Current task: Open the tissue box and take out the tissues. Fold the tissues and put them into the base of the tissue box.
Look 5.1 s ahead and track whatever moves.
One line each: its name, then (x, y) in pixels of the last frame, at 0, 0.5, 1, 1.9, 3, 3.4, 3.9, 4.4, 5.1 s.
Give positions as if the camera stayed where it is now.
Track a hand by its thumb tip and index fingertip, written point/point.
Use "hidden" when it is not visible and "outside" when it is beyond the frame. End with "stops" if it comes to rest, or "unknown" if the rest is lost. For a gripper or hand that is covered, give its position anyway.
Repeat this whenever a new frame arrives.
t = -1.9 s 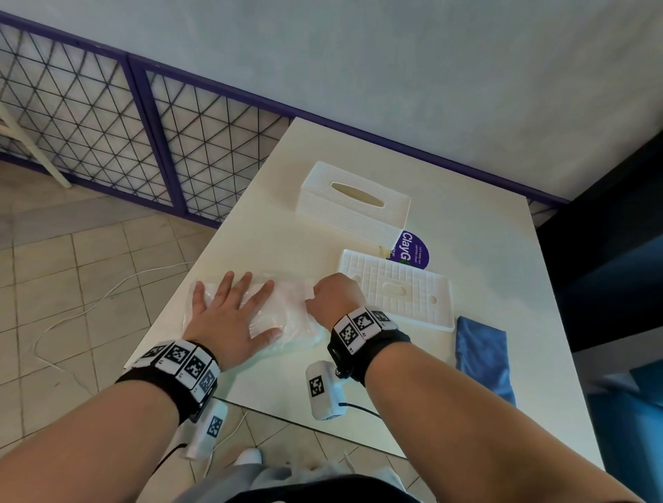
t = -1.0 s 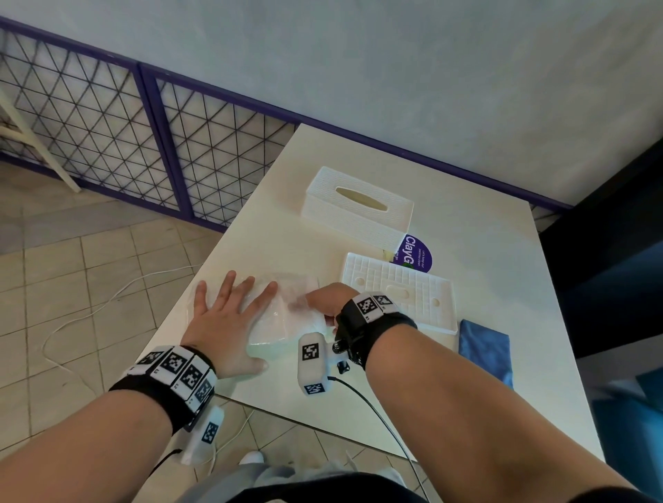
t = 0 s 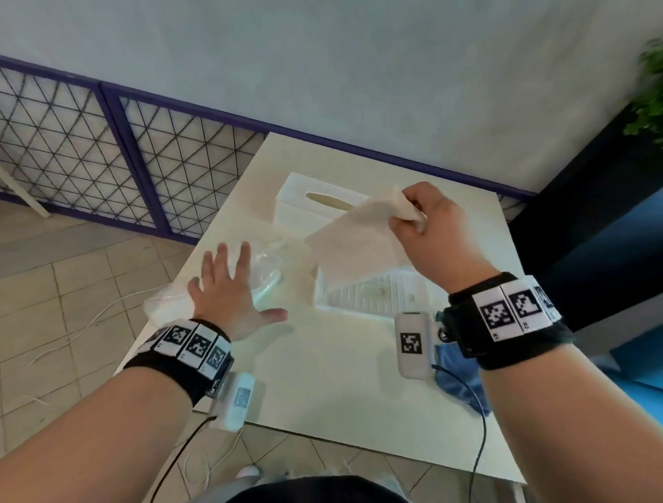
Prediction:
clear plastic tissue wrapper: (220, 285) (211, 291) (211, 291) (211, 291) (211, 291) (211, 291) (211, 291) (221, 293) (215, 299)
stack of white tissues: (360, 241) (364, 314) (355, 339) (356, 329) (388, 286) (385, 276) (362, 277) stops
left hand: (287, 310)/(242, 244) (323, 313)/(321, 292) (308, 342)/(312, 328) (304, 335)/(308, 321) (336, 291)/(324, 279) (333, 290)/(325, 263) (309, 304)/(315, 271) (235, 326)/(194, 260) (233, 327)/(188, 264)
right hand: (397, 214)/(396, 200) (398, 317)/(403, 296) (385, 361)/(388, 335) (384, 351)/(383, 330) (416, 309)/(418, 306) (422, 297)/(424, 290) (395, 287)/(393, 277) (259, 249)/(258, 251) (239, 266)/(249, 263)

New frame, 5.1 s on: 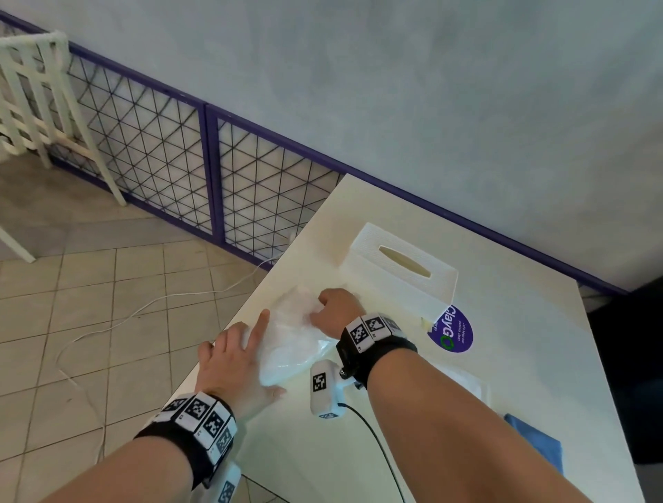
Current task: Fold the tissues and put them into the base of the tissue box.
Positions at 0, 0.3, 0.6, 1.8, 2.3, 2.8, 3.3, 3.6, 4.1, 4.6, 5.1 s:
clear plastic tissue wrapper: (278, 347) (282, 341) (289, 339) (328, 370) (328, 370) (328, 370) (328, 370) (306, 347) (284, 346) (279, 351) (293, 350)
stack of white tissues: (288, 337) (305, 321) (379, 286) (436, 458) (438, 451) (460, 388) stops
stack of white tissues: hidden hidden hidden (294, 347) (294, 347) (294, 347) (294, 347) (294, 347) (294, 347) (293, 338) (382, 298)
left hand: (289, 383)/(261, 306) (286, 383)/(261, 308) (309, 378)/(269, 298) (375, 452)/(378, 413) (371, 428)/(375, 410) (399, 363)/(383, 346) (370, 341)/(342, 282) (303, 387)/(275, 299) (295, 391)/(279, 309) (296, 390)/(281, 310) (304, 395)/(278, 313)
right hand: (309, 317)/(319, 317) (336, 289)/(344, 279) (402, 261)/(409, 245) (447, 486)/(456, 455) (451, 476)/(460, 453) (475, 404)/(485, 393) (452, 354)/(453, 338) (363, 301)/(353, 291) (296, 336)/(317, 329) (299, 324)/(318, 332) (409, 273)/(403, 263)

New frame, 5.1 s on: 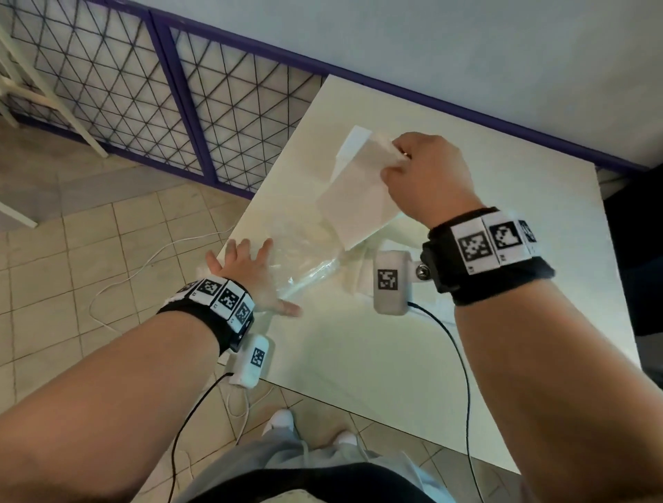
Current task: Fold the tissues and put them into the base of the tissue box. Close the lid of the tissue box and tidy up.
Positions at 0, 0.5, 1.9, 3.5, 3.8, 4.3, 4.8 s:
white slotted tissue box lid: (397, 174) (397, 174) (397, 174) hidden hidden (430, 272) (425, 275)
stack of white tissues: (360, 189) (460, 311) (470, 278) stops
left hand: (303, 306)/(268, 233) (383, 302)/(383, 274) (405, 261)/(390, 245) unknown
right hand: (395, 163)/(388, 154) (475, 312)/(491, 299) (490, 289)/(519, 267) unknown

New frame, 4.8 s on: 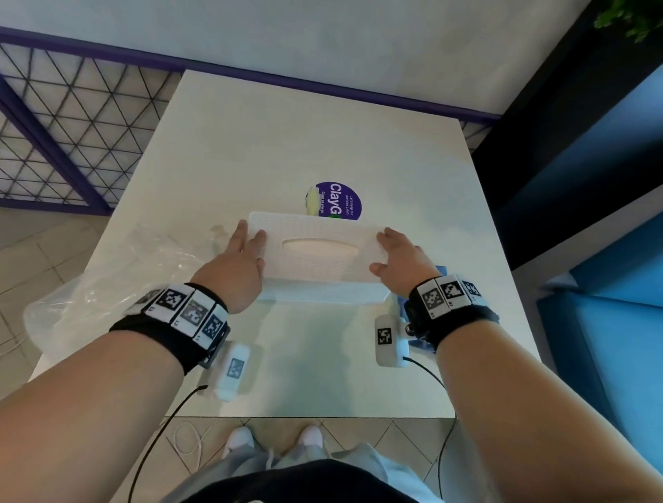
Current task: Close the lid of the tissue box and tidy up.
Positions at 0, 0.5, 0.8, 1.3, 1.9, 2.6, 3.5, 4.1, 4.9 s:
clear plastic tissue wrapper: (124, 280) (124, 280) (124, 280) (124, 280) (124, 280) (124, 280) (124, 280) (117, 288) (291, 262)
white slotted tissue box lid: (319, 256) (320, 256) (320, 257) (315, 255) (314, 254) (317, 255) (323, 209) stops
white ribbed tissue box base: hidden hidden hidden hidden hidden (315, 294) (311, 244) hidden hidden
stack of white tissues: (319, 249) (319, 249) (319, 249) (319, 249) (319, 249) (321, 243) (320, 195) (328, 196) (328, 196)
left hand: (257, 259)/(259, 229) (242, 264)/(261, 227) (243, 262)/(259, 227) (245, 264)/(262, 232) (248, 264)/(262, 230) (262, 288)/(259, 279) (248, 245)/(263, 201) (108, 271)/(81, 276) (259, 266)/(273, 252)
right hand: (374, 263)/(380, 233) (369, 265)/(377, 243) (340, 253)/(342, 231) (320, 249)/(327, 237) (314, 242)/(317, 242) (361, 272)/(364, 261) (341, 229)/(338, 208) (131, 301)/(159, 302) (330, 266)/(327, 243)

